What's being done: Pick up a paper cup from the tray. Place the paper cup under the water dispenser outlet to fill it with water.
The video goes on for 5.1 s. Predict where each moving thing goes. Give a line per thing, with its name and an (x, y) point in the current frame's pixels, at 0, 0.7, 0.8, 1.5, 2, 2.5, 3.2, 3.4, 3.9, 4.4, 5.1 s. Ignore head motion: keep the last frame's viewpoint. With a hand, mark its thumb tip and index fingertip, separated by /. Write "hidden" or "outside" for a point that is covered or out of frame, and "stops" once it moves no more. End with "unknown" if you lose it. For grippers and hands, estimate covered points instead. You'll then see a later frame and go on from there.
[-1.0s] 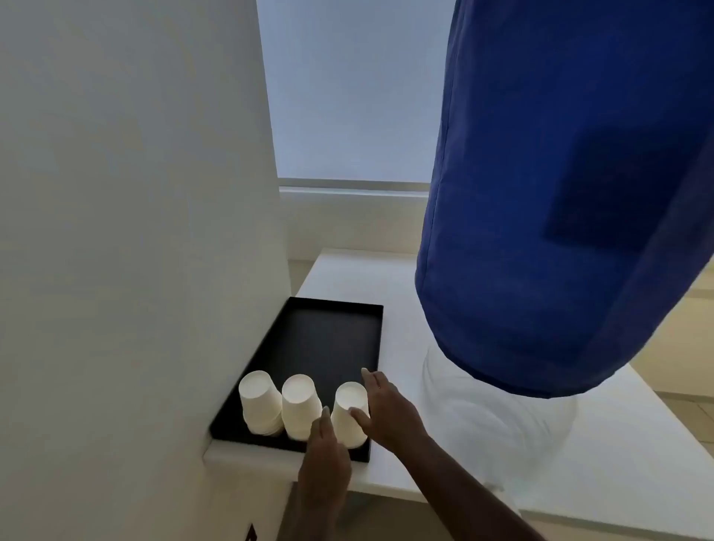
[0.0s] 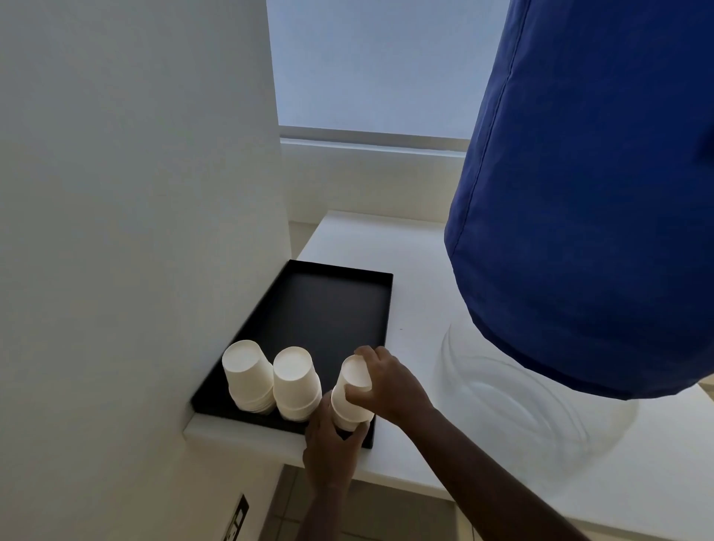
white paper cup: (355, 384) (401, 395) (420, 428) outside outside outside outside outside outside outside outside
white dispenser tap lever: hidden (540, 526) (540, 526) (540, 526) hidden hidden (547, 499) (547, 499) (547, 501) (546, 502) hidden
left hand: (368, 420)/(332, 392) (348, 420)/(336, 401) (361, 419)/(372, 405) (527, 535)/(523, 503) (556, 538)/(537, 484) (551, 490)/(536, 489) (548, 491)/(539, 489) (552, 492)/(540, 489) (545, 492)/(542, 491) (553, 489)/(542, 489) (551, 487)/(540, 487)
right hand: (342, 388)/(355, 348) (415, 413)/(440, 394) (430, 446)/(453, 431) outside outside/(530, 514) outside/(530, 525) outside/(534, 524) outside/(534, 524) outside/(539, 526) outside/(539, 520) outside/(531, 520)

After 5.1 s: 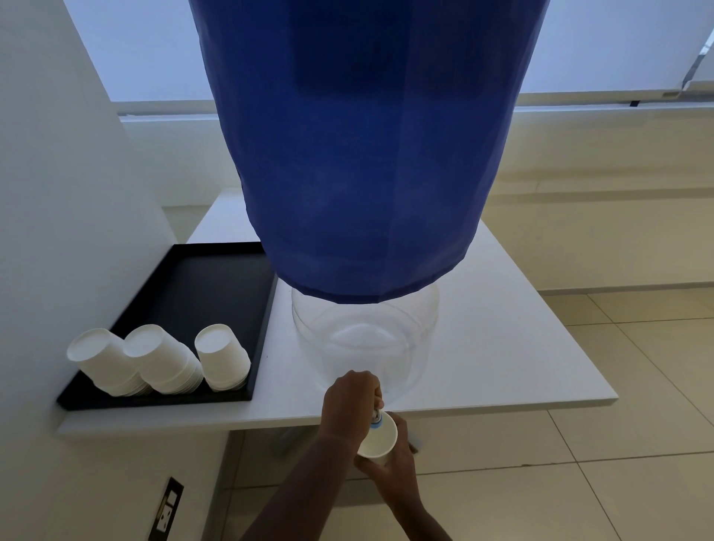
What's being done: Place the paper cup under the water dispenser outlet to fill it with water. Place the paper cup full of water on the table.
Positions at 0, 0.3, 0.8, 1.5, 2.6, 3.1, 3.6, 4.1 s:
white paper cup: (377, 440) (377, 441) (377, 440) (376, 443) (390, 445) (430, 456) (488, 377) (489, 364)
left hand: (380, 389)/(376, 392) (382, 391)/(376, 391) (380, 391)/(375, 392) (374, 391)/(374, 394) (387, 524)/(383, 469) (369, 474)/(374, 437) (428, 460)/(426, 418) (444, 474)/(431, 423)
right hand: (346, 456)/(372, 419) (344, 458)/(372, 419) (348, 458)/(374, 420) (346, 460)/(371, 422) (355, 456)/(377, 426) (411, 480)/(433, 436) (461, 387)/(494, 357) (465, 374)/(493, 348)

